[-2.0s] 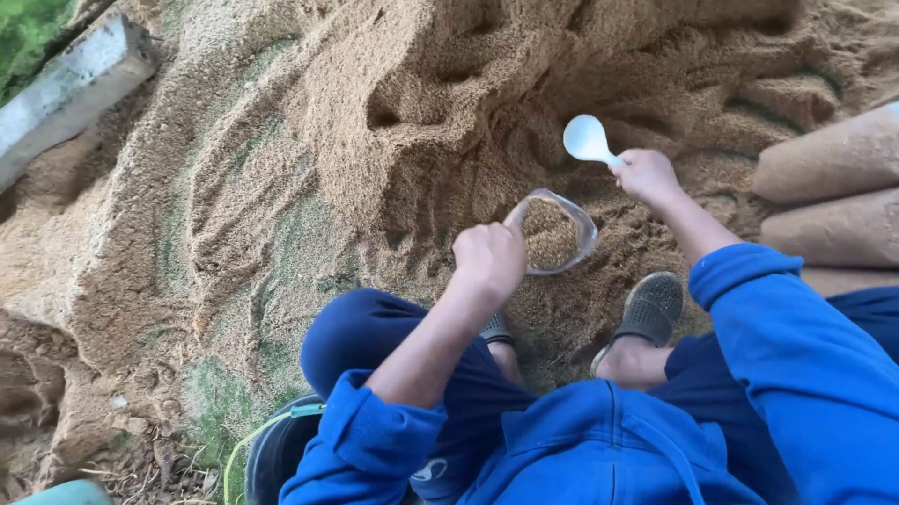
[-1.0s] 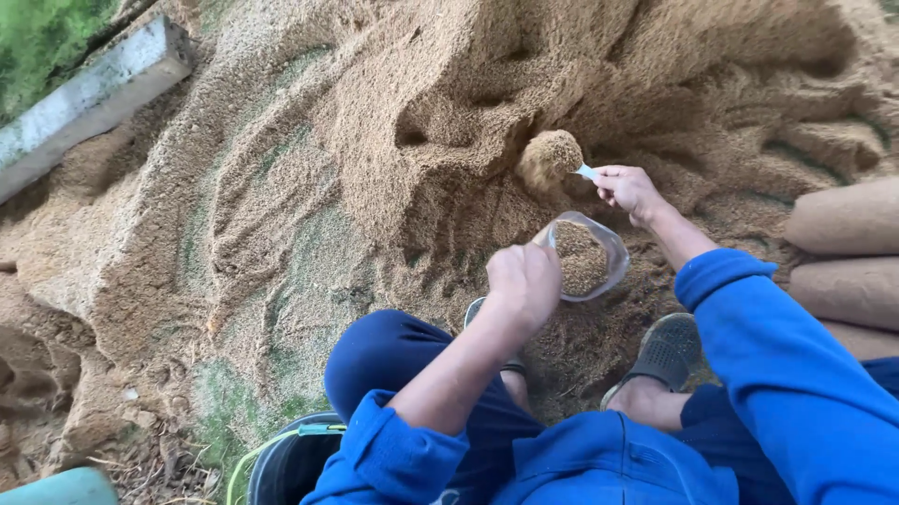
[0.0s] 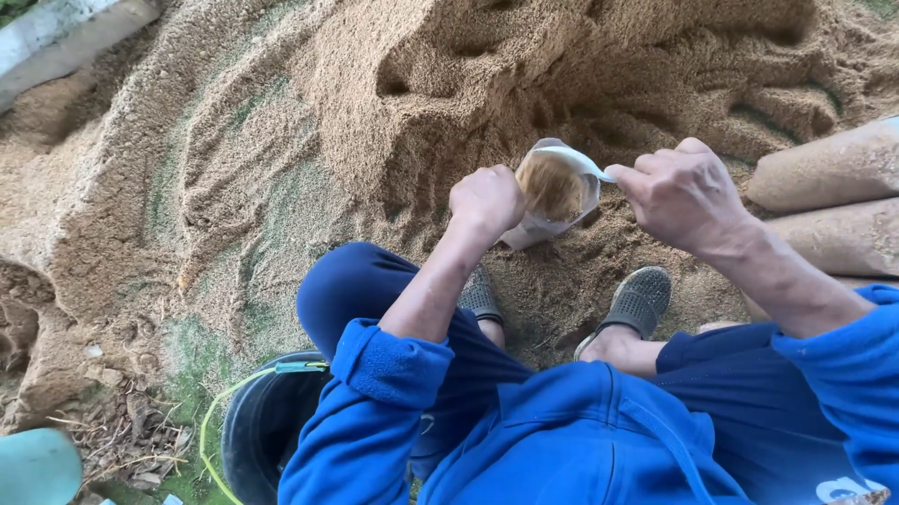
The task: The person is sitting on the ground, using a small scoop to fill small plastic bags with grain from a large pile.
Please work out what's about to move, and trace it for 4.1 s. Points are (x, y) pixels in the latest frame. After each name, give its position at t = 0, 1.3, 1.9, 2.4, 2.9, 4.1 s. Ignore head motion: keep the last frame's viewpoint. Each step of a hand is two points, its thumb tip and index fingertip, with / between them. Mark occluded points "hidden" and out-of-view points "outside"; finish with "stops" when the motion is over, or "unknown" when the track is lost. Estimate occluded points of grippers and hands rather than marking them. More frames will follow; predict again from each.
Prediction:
white plastic scoop: (573, 160) (571, 172) (561, 149) (560, 161) (546, 171) outside
clear plastic bag: (551, 199) (553, 205) (555, 203) (560, 211) (554, 214) (889, 263)
left hand: (506, 197)/(495, 199) (509, 202)/(501, 209) (505, 201)/(497, 207) (516, 202)/(504, 208) (511, 213)/(502, 219) (869, 264)/(829, 254)
right hand: (626, 170)/(618, 171) (627, 185)/(625, 196) (606, 178)/(606, 175) (597, 185)/(600, 201) (587, 192)/(587, 201) outside

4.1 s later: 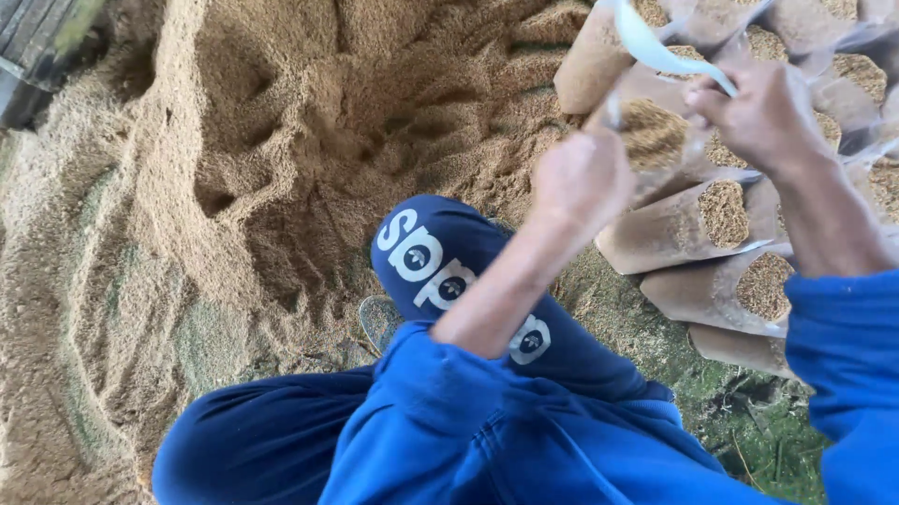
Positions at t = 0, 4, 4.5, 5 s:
white plastic scoop: (652, 46) hidden hidden (302, 140)
left hand: (622, 158)/(598, 161) (318, 468)/(313, 458) outside outside

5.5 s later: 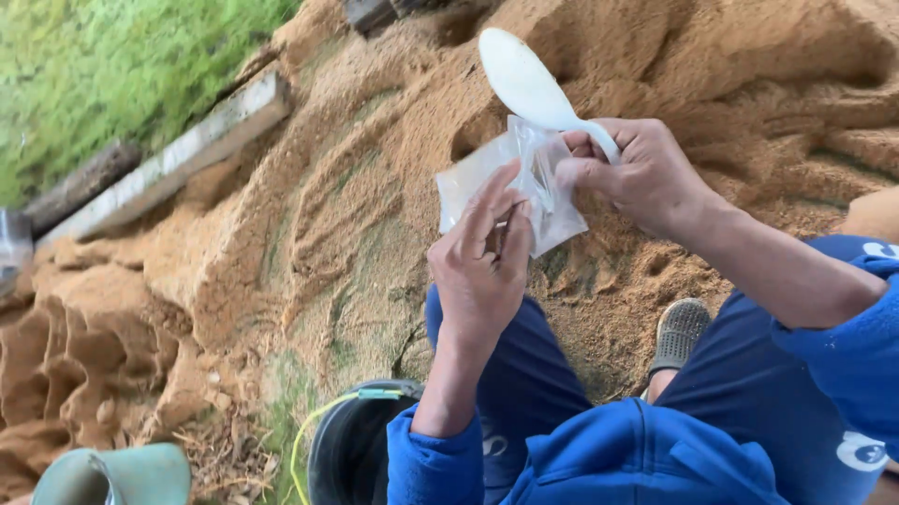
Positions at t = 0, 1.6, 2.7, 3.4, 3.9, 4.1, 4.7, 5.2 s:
white plastic scoop: (537, 90) (545, 135) (561, 145) (554, 163) (574, 145) (586, 136) (600, 119) (597, 127)
clear plastic bag: (513, 189) (561, 197) (587, 211) (570, 215) (573, 231) (569, 227) (561, 223) (558, 227)
left hand: (518, 212)/(509, 162) (538, 191)/(563, 166) (549, 195)/(545, 205) (536, 196)/(535, 209) (539, 204)/(539, 219) (529, 212)/(531, 223) (526, 205)/(524, 219) (526, 197)/(525, 211)
right hand: (561, 164)/(553, 150) (603, 162)/(600, 179) (606, 173)/(601, 175) (608, 185)/(609, 186) (603, 157)/(616, 165) (609, 146)/(613, 154) (619, 137)/(620, 144) (611, 146)/(615, 155)

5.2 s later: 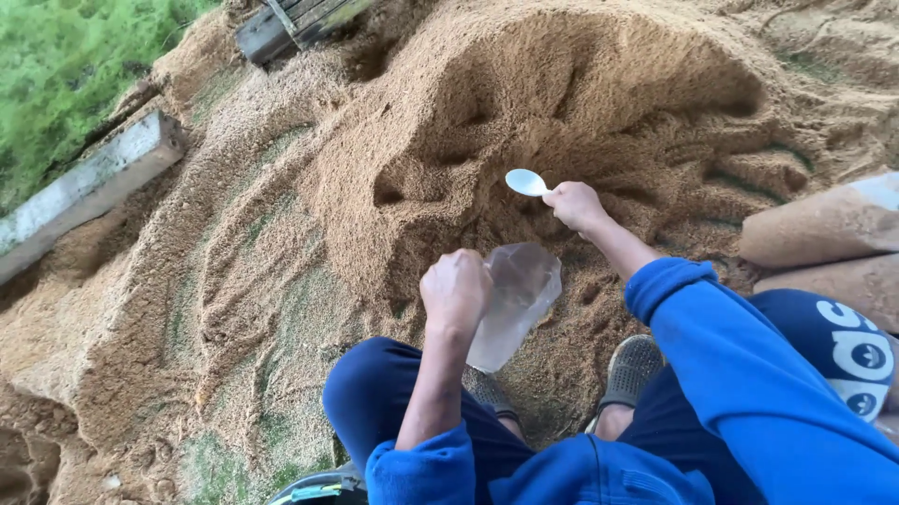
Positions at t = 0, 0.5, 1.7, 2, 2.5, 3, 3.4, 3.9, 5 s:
white plastic scoop: (530, 184) (589, 215) (527, 185) (523, 187) (541, 180) (548, 190) (533, 236) (505, 229) (502, 298)
clear plastic bag: (514, 300) (479, 302) (495, 265) (501, 269) (507, 272) (512, 269) (502, 279) (487, 287) (410, 196)
left hand: (479, 273)/(478, 285) (445, 285)/(446, 289) (446, 261)/(454, 269) (458, 260)/(459, 266) (470, 258)/(468, 262) (478, 252)/(488, 252) (476, 254)/(485, 250) (453, 270)/(459, 264) (378, 221)/(387, 212)
right hand: (545, 202)/(550, 208) (613, 232)/(615, 235) (529, 193)/(529, 188) (527, 190)/(529, 185) (568, 193)/(568, 185) (588, 200)/(583, 190) (569, 242)/(563, 236) (551, 231)/(561, 233) (531, 291)/(537, 297)

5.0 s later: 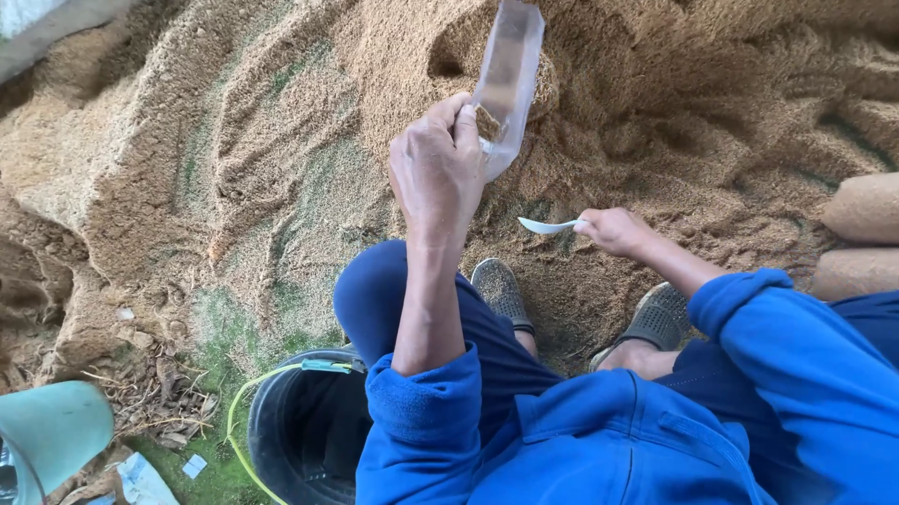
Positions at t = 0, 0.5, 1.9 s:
white plastic scoop: (546, 226) (582, 144) (528, 170)
clear plastic bag: (507, 84) (526, 104) (510, 62)
left hand: (460, 111)/(471, 101) (464, 106)/(465, 87) (454, 86)/(463, 71)
right hand: (582, 225)/(585, 232) (611, 158)/(619, 173) (561, 180)/(569, 185)

